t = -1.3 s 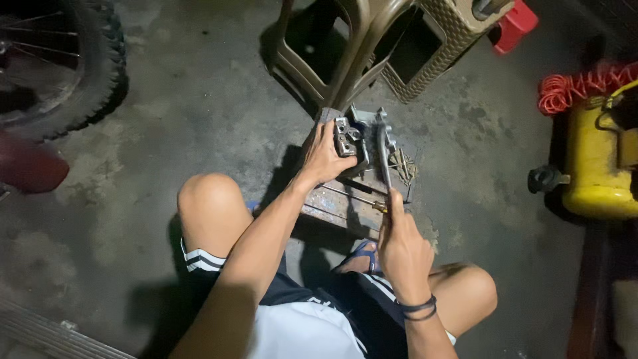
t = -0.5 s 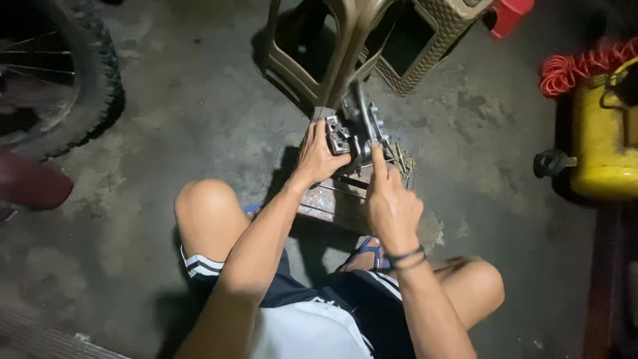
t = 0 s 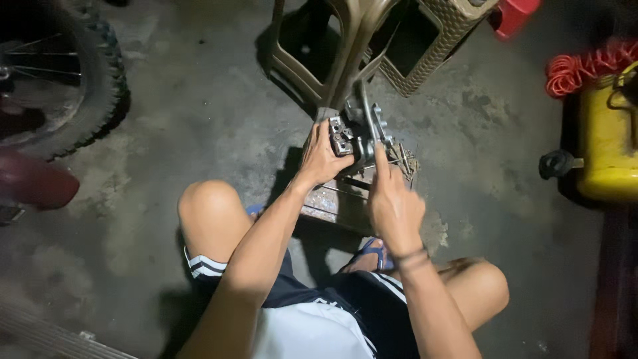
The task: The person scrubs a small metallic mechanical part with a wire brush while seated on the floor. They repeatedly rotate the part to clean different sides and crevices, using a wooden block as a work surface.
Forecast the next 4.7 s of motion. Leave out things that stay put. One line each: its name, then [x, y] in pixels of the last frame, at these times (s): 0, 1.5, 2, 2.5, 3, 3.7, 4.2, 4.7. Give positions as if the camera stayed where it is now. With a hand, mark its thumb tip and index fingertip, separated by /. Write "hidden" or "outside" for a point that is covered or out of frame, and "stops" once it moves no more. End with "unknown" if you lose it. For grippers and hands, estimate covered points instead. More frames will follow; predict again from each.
wire brush with red handle: [374, 133] [377, 152] [379, 159] [383, 166] [381, 165] [375, 121] [370, 114] [425, 164]
right hand: [379, 180]/[378, 144] [372, 205]/[381, 160] [377, 206]/[385, 168] [386, 212]/[389, 179] [378, 214]/[387, 177] [379, 171]/[382, 134] [379, 161]/[376, 121] [428, 202]/[437, 184]

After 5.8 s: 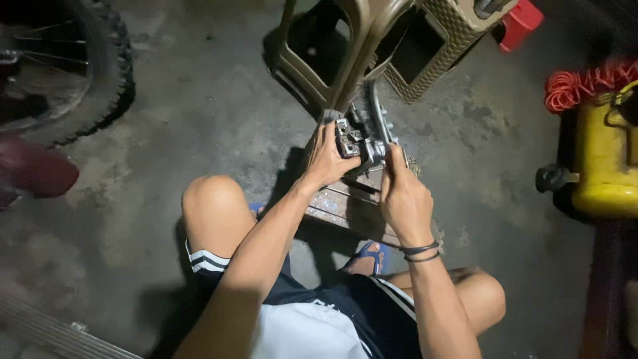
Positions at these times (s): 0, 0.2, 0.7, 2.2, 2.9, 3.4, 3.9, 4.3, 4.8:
wire brush with red handle: [386, 135] [393, 176] [394, 182] [392, 177] [381, 125] [380, 126] [386, 143] [380, 120] [388, 140]
right hand: [386, 172]/[389, 143] [396, 216]/[398, 185] [399, 225]/[399, 194] [391, 214]/[397, 184] [379, 167]/[386, 133] [381, 167]/[387, 136] [382, 185]/[392, 153] [381, 161]/[389, 128] [384, 179]/[393, 148]

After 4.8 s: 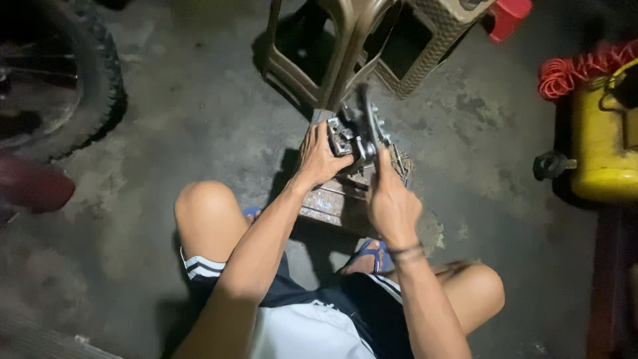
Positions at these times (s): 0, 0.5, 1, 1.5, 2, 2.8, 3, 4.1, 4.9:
wire brush with red handle: [377, 138] [372, 127] [365, 113] [425, 169] [395, 189] [384, 153] [374, 123] [380, 138] [458, 122]
right hand: [375, 177]/[382, 146] [374, 166]/[378, 133] [368, 160]/[372, 121] [419, 211]/[431, 182] [404, 226]/[404, 200] [391, 185]/[393, 160] [381, 157]/[382, 131] [382, 176]/[387, 148] [452, 159]/[465, 138]

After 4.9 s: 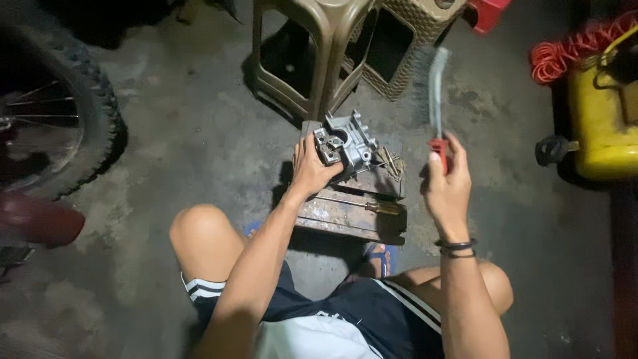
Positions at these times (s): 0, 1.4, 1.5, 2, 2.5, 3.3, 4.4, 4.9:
wire brush with red handle: [437, 120] [387, 162] [387, 155] [385, 154] [387, 156] [416, 169] [380, 152] [381, 153]
left hand: [341, 167]/[319, 136] [345, 162]/[320, 124] stops
right hand: [435, 156]/[446, 135] [407, 183]/[407, 180] [404, 173]/[405, 176] [403, 174]/[406, 176] [406, 174]/[411, 176] [436, 188]/[446, 197] [396, 170]/[410, 177] [397, 172]/[411, 177]

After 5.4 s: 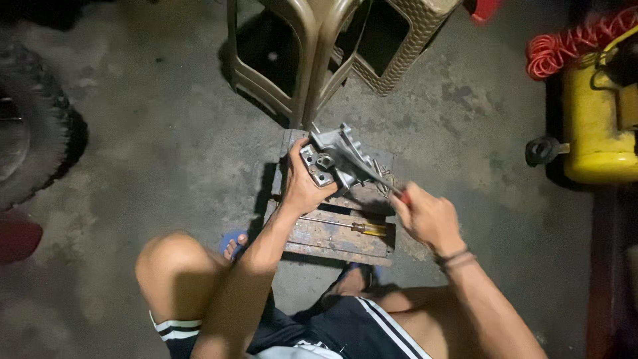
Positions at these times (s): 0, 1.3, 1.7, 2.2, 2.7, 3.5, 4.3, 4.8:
wire brush with red handle: [375, 175] [417, 191] [415, 205] [445, 191] [460, 185] [461, 178] [404, 184] [384, 198]
left hand: [341, 183]/[305, 136] [339, 182]/[304, 136] [339, 182]/[304, 136] [338, 182]/[302, 134] [337, 182]/[303, 135] [339, 180]/[326, 148] [327, 176]/[313, 121] [316, 149]/[316, 121]
right hand: [391, 200]/[408, 204] [427, 215]/[443, 221] [428, 226]/[446, 232] [451, 215]/[458, 218] [460, 210]/[467, 209] [460, 207]/[468, 201] [408, 221]/[415, 194] [395, 240]/[394, 212]

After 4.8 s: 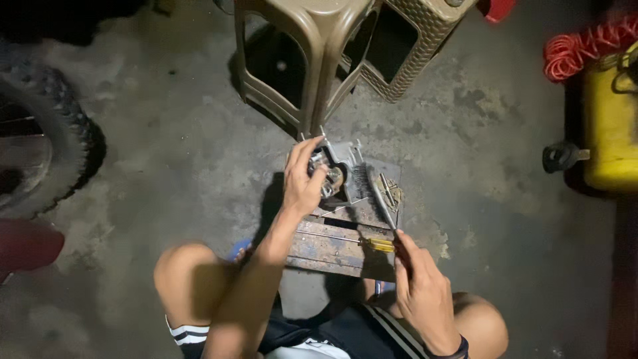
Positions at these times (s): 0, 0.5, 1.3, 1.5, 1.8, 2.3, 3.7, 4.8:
wire brush with red handle: [389, 217] [406, 217] [424, 222] [422, 225] [417, 229] [412, 226] [401, 220] [401, 175]
silver metal engine part: [331, 174] [349, 174] [351, 182] [361, 185] stops
left hand: [322, 168]/[321, 139] [361, 165]/[350, 142] [357, 173]/[353, 153] [363, 177]/[366, 156] [370, 173]/[343, 150] [360, 184]/[353, 167] [364, 179]/[358, 166] [369, 181]/[361, 170]
right hand: [400, 261]/[400, 232] [414, 252]/[414, 231] [429, 256]/[433, 235] [427, 260]/[432, 239] [422, 262]/[426, 242] [416, 259]/[420, 240] [401, 254]/[408, 234] [398, 205]/[407, 185]

